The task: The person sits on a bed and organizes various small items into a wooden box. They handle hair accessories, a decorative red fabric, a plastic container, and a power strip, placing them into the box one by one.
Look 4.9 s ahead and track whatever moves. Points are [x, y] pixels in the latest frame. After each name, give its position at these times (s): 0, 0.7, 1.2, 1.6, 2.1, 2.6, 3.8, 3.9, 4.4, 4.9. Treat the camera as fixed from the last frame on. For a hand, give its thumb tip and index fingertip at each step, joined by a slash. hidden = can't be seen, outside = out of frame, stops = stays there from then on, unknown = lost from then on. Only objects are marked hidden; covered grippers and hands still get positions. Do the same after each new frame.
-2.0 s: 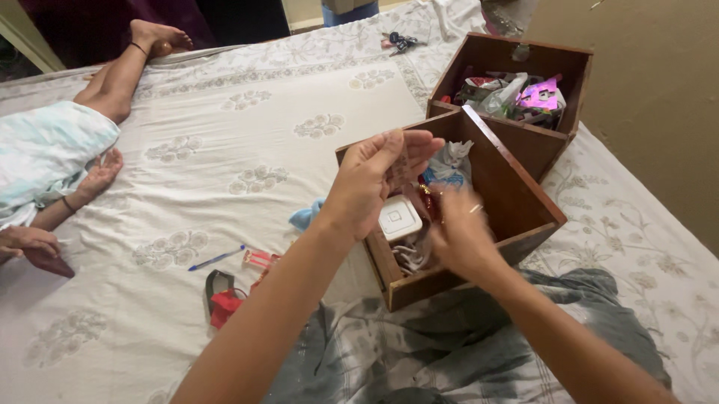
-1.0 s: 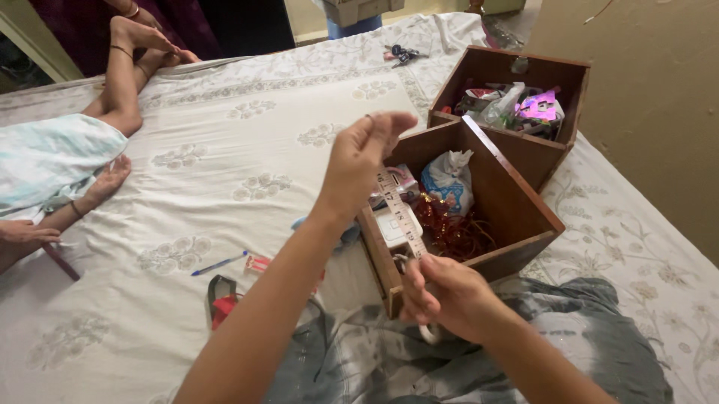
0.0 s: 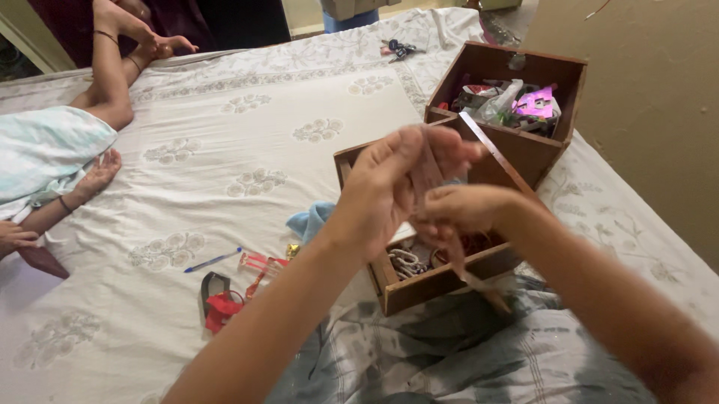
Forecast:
pale measuring tape: [430, 185] [415, 174] [389, 157] [391, 164] [422, 187] [407, 199] [403, 207] [406, 211] [405, 198] [403, 224]
left hand: [411, 131]/[449, 151] [405, 198]/[396, 213] [400, 158]/[419, 174] [376, 153]/[408, 168] [444, 222]/[429, 231] [415, 181]/[405, 206] [404, 176]/[401, 218] [409, 173]/[415, 198] [394, 163]/[387, 179] [312, 202]/[312, 197]
right hand: [411, 212]/[423, 227] [449, 160]/[453, 185] [402, 216]/[405, 224] [406, 195]/[387, 187] [426, 166]/[425, 167] [428, 177]/[424, 188] [405, 215]/[386, 199] [403, 195]/[383, 193] [408, 202]/[397, 196] [395, 222]/[406, 223]

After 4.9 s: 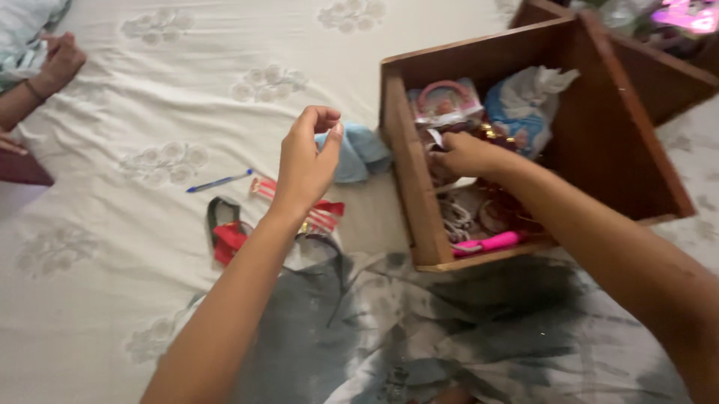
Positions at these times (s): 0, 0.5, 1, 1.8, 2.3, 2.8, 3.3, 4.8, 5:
orange bangles: [234, 267] [234, 267] [234, 267] [234, 267] [234, 267] [234, 267] [234, 267] [195, 185] [199, 158]
black headband: [320, 260] [320, 260] [320, 260] [320, 260] [320, 260] [320, 260] [320, 260] [247, 182] [270, 207]
dark green hair clip: [222, 215] [222, 215] [222, 215] [209, 185] [243, 171] [243, 171] [243, 171] [221, 176] [226, 185]
thin red bangle: hidden hidden [238, 247] [228, 211] [259, 168] [259, 168] [259, 168] [238, 176] [250, 187]
red and gold fabric ribbon: [231, 241] [231, 241] [254, 233] [254, 193] [423, 152] [556, 132] [526, 164] hidden [486, 196]
clear packet of red threads: [298, 204] [298, 204] [286, 209] [302, 149] [521, 83] [540, 95] [552, 103] hidden hidden
left hand: [337, 126]/[336, 118] [239, 170]/[221, 152] [247, 254]/[204, 212] [229, 204]/[200, 201] [415, 164]/[414, 120] [536, 172]/[540, 171] [529, 174]/[532, 168] [186, 181]/[185, 178] [193, 150]/[193, 140]
right hand: [432, 157]/[444, 157] [364, 143]/[359, 114] [303, 234]/[295, 190] [292, 172]/[295, 181] [489, 88]/[474, 94] [674, 37]/[655, 42] [538, 157]/[529, 161] [245, 174]/[227, 161] [249, 189]/[232, 164]

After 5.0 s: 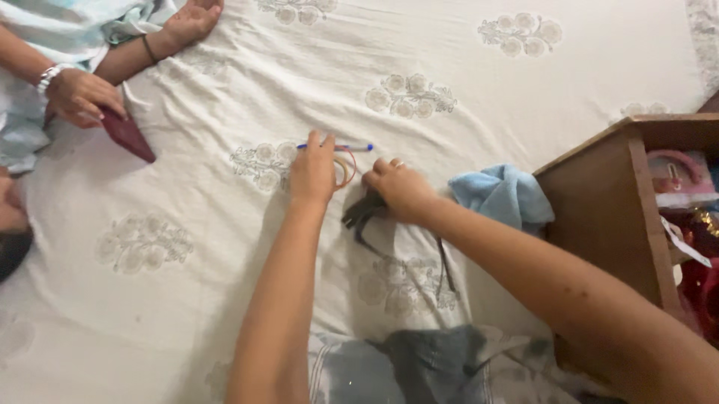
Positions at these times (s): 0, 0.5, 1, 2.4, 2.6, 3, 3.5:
wooden drawer with pink toy and blue bag: [646, 241] [646, 241] [646, 241] [646, 241] [646, 241] [646, 241] outside
light blue cloth: [502, 195] [502, 195] [502, 195] [502, 195] [502, 195] [502, 195] [587, 216]
blue ballpoint pen: [337, 147] [352, 185] [451, 177] hidden hidden hidden hidden
orange bangles: [340, 171] [358, 206] [478, 181] hidden hidden hidden hidden
black headband: [399, 241] [406, 267] [636, 233] hidden hidden hidden hidden
dark green hair clip: [363, 209] [383, 228] [623, 153] hidden hidden hidden hidden
thin red bangle: [387, 216] [396, 243] [585, 210] hidden hidden hidden hidden
left hand: [327, 156]/[330, 144] [338, 194]/[333, 196] [466, 196]/[449, 204] outside/[137, 400] [227, 382]/[214, 362] [518, 254]/[506, 195] [627, 194]/[552, 183]
right hand: [380, 215]/[369, 182] [399, 218]/[398, 209] [627, 202]/[622, 166] [457, 289]/[455, 230] [518, 265]/[524, 210] outside outside

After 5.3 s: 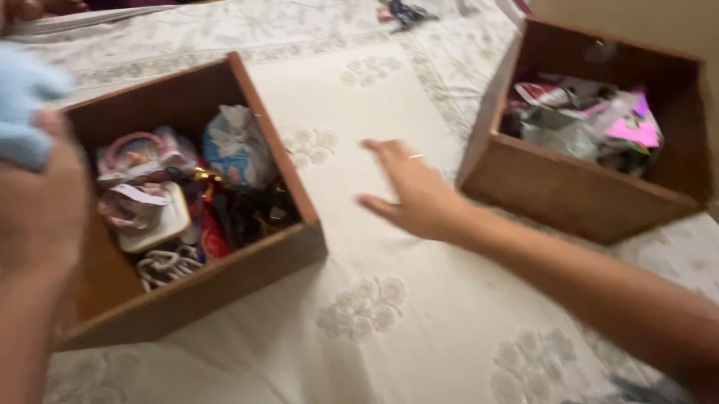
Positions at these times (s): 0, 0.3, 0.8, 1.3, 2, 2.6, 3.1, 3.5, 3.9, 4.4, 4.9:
wooden drawer with metal lock: [590, 129] [579, 138] [571, 154] [563, 187] [476, 246] [485, 265] [485, 265] [494, 262] [475, 258] [479, 264] [479, 266]
light blue cloth: hidden [445, 169] [447, 170] [433, 211] [343, 276] [326, 278] stops
strip of green sachets: hidden hidden [565, 322] [565, 322] [565, 322] [565, 322] [565, 322] [565, 322] [565, 322] [565, 322] [493, 305]
shiny pink letter A: [635, 121] [635, 121] [635, 121] [635, 121] [635, 121] [635, 121] [635, 121] [635, 121] [635, 121] [569, 190] [516, 245]
right hand: [366, 201]/[372, 148] [538, 189]/[564, 150] [632, 194]/[635, 199] [643, 227]/[637, 222] [575, 263]/[591, 231] [551, 269]/[592, 237] [558, 263]/[596, 234] [591, 279]/[591, 246] [560, 273]/[553, 233] [524, 266]/[504, 235] [539, 288]/[538, 250]

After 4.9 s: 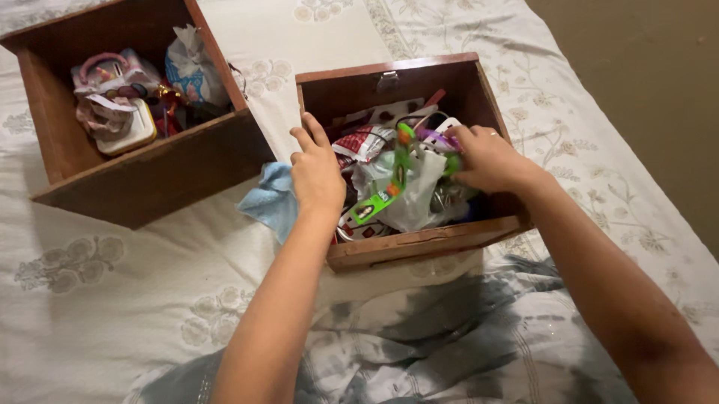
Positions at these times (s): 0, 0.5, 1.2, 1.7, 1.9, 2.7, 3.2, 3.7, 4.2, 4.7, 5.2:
strip of green sachets: [395, 177] [400, 180] hidden [495, 288] [473, 240] [488, 207] outside [588, 177] [555, 181] stops
translucent plastic bag: [413, 193] [413, 193] [413, 193] [413, 193] [413, 193] [480, 217] outside [573, 204] [556, 203] stops
strip of red sachets: [359, 144] [359, 144] [359, 144] [359, 144] [359, 144] [359, 144] [359, 144] [359, 144] [359, 144] [353, 149] [350, 131]
left hand: [325, 174]/[300, 114] [327, 173]/[300, 119] [466, 113]/[456, 84] [416, 97]/[426, 82] [445, 122]/[457, 106] [434, 163]/[443, 139] [678, 106]/[718, 78] [542, 157]/[556, 143] [375, 146]/[379, 121] [331, 157]/[333, 125] [334, 165]/[319, 109]
right hand: [453, 170]/[450, 135] [405, 166]/[430, 125] [498, 46]/outside [499, 158]/[532, 48] [447, 179]/[462, 107] [480, 187]/[461, 130] outside [549, 217]/[563, 175] [522, 141]/[533, 103] [374, 164]/[359, 128] [371, 143]/[359, 109]

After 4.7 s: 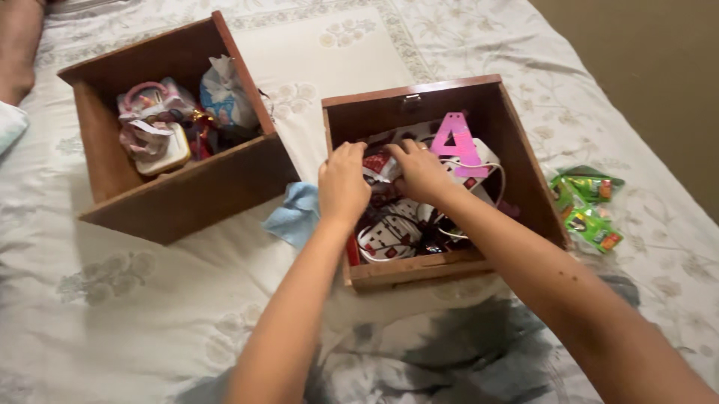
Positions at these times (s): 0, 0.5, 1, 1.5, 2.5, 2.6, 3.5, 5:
strip of red sachets: [380, 168] [380, 155] [398, 142] [446, 117] [452, 130] [453, 137] [449, 121] [569, 156]
left hand: [359, 176]/[361, 145] [362, 183]/[348, 130] [364, 178]/[340, 135] [368, 173]/[338, 129] [446, 166]/[408, 117] [448, 181]/[409, 105] [461, 114]/[424, 88] [372, 179]/[380, 147]
right hand: [402, 182]/[387, 147] [398, 162]/[386, 129] [415, 127]/[413, 116] [499, 95]/[500, 82] [473, 126]/[473, 93] [486, 107]/[476, 85] [436, 196]/[480, 71] [574, 161]/[584, 128]

